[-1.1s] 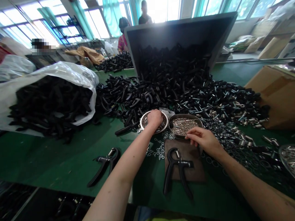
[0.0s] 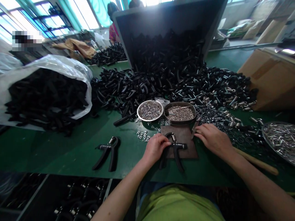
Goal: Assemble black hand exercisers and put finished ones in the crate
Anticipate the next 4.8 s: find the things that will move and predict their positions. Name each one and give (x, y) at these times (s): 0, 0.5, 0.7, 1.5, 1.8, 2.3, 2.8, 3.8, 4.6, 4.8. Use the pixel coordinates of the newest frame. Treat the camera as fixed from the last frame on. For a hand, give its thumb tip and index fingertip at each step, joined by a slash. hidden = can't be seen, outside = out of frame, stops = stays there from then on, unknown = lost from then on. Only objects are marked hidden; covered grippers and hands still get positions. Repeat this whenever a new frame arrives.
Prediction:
wooden-handled hammer: (228, 147) (222, 142) (210, 146) (218, 162) (240, 161) (220, 141) stops
left hand: (169, 143)/(169, 145) (172, 142)/(171, 143) (174, 144)/(173, 146) (166, 151)/(168, 141) (171, 147)/(171, 141) (181, 153)/(178, 141) (180, 115)/(180, 113) (160, 138)/(158, 139) (176, 143)/(175, 142) (177, 142)/(176, 142)
right hand: (196, 134)/(196, 131) (206, 134)/(201, 128) (194, 139)/(187, 133) (196, 153)/(189, 143) (213, 151)/(208, 142) (187, 113)/(188, 114) (189, 110)/(187, 110) (180, 132)/(179, 134) (179, 134)/(178, 134) (181, 117)/(179, 118)

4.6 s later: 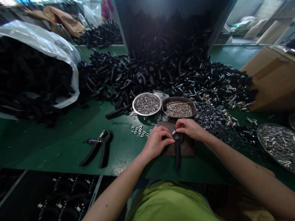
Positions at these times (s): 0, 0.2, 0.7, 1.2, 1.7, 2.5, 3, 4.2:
wooden-handled hammer: (230, 145) (230, 145) (230, 145) (230, 145) (230, 145) (234, 154) (233, 146) (222, 156)
thin metal tool: (180, 104) (180, 105) (192, 108) (182, 138) (178, 104) (180, 106) hidden hidden
right hand: (177, 131)/(176, 131) (181, 114)/(178, 114) (182, 112)/(183, 109) (176, 139)/(178, 139) (182, 106)/(179, 106) (214, 149)/(218, 146) (216, 136)/(206, 128) (210, 145)/(200, 139)

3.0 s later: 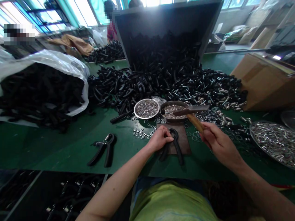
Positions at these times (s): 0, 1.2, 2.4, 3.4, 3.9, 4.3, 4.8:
black hand exerciser: (172, 142) (172, 142) (160, 138) (98, 147) stops
wooden-handled hammer: (205, 132) (206, 145) (203, 139) (214, 146) (219, 150) stops
black slotted exerciser handle: hidden hidden hidden (152, 88) (149, 78) (128, 120) (141, 131)
small steel spring: hidden hidden hidden hidden hidden (218, 108) (197, 123)
left hand: (173, 139)/(171, 139) (173, 140)/(170, 139) (155, 143)/(152, 142) (154, 88)/(153, 87) (152, 82)/(150, 79) (125, 113)/(128, 113) (138, 131)/(141, 131)
right hand: (203, 131)/(196, 125) (200, 140)/(192, 136) (199, 140)/(194, 130) unknown

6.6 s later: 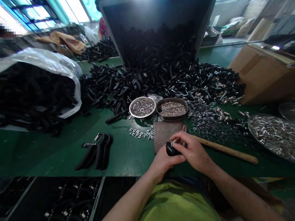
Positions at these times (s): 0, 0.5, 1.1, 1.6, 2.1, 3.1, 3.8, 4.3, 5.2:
black slotted exerciser handle: (171, 150) (163, 157) (174, 155) (178, 154) (169, 149) (165, 151) (153, 149) (155, 138) (163, 140)
small steel spring: (175, 142) (170, 139) (177, 138) (180, 137) (174, 134) (159, 133) (147, 134) (155, 123) (167, 131)
adjusting screw with black knob: hidden hidden hidden hidden (201, 98) (163, 141) (159, 142) (159, 134) (165, 141)
left hand: (185, 156)/(181, 150) (170, 146)/(172, 149) (174, 137)/(181, 150) (179, 141)/(182, 153) (175, 138)/(176, 145) (160, 136)/(164, 138) (152, 138)/(154, 140) (163, 138)/(150, 132) (167, 148)/(162, 135)
right hand: (175, 145)/(171, 142) (196, 132)/(194, 133) (178, 140)/(175, 140) (181, 143)/(177, 144) (200, 101)/(196, 101) (170, 143)/(167, 142) (166, 144)/(162, 136) (162, 131)/(162, 133) (150, 104)/(150, 105)

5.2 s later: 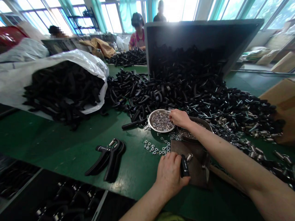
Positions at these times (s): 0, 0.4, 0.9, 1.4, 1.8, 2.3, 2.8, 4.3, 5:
black slotted exerciser handle: (183, 166) (183, 166) (183, 167) (182, 167) (183, 166) (182, 167) (183, 167) (184, 169) (179, 173)
small steel spring: (189, 157) (190, 158) (190, 158) (190, 158) (189, 157) (189, 157) (189, 157) (191, 158) (183, 151)
adjusting screw with black knob: (185, 169) (186, 169) (186, 170) (185, 169) (185, 169) (185, 169) (185, 169) (187, 170) (177, 158)
left hand: (188, 178)/(182, 160) (189, 179)/(182, 160) (188, 179)/(183, 161) (188, 179)/(182, 160) (188, 179)/(182, 160) (189, 179)/(182, 160) (189, 179)/(182, 160) (189, 180)/(188, 158) (174, 154)/(180, 158)
right hand: (171, 119)/(170, 121) (177, 124)/(176, 124) (183, 138)/(179, 135) (168, 115)/(166, 114) (172, 119)/(170, 119) (171, 119)/(169, 119) (175, 132)/(177, 129) (199, 133)/(198, 133) (190, 161)/(189, 164)

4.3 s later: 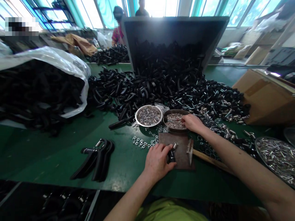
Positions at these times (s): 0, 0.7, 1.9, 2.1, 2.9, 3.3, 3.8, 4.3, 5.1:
wooden-handled hammer: (219, 165) (219, 165) (227, 169) (228, 169) (228, 169) (228, 169) (228, 169) (228, 169) (220, 166)
black slotted exerciser handle: (170, 156) (164, 160) (169, 157) (161, 149) (161, 162) (161, 157) (166, 160) (165, 158) (162, 155)
small steel spring: (176, 146) (167, 140) (178, 150) (172, 143) (164, 142) (168, 141) (173, 150) (173, 150) (168, 147)
adjusting screw with black knob: (172, 157) (162, 147) (173, 158) (166, 147) (158, 148) (163, 154) (169, 160) (168, 159) (167, 156)
left hand: (174, 165)/(173, 146) (158, 144)/(165, 147) (176, 167)/(171, 145) (168, 151)/(162, 140) (155, 145)/(163, 148) (166, 150)/(167, 145) (171, 169)/(171, 150) (172, 169)/(165, 153) (172, 164)/(162, 151)
right hand: (183, 123)/(182, 124) (172, 147)/(172, 150) (202, 158)/(200, 153) (187, 154)/(184, 154) (170, 149)/(169, 149) (172, 150)/(169, 150) (176, 154)/(175, 153) (208, 160)/(202, 150) (199, 156)/(194, 146)

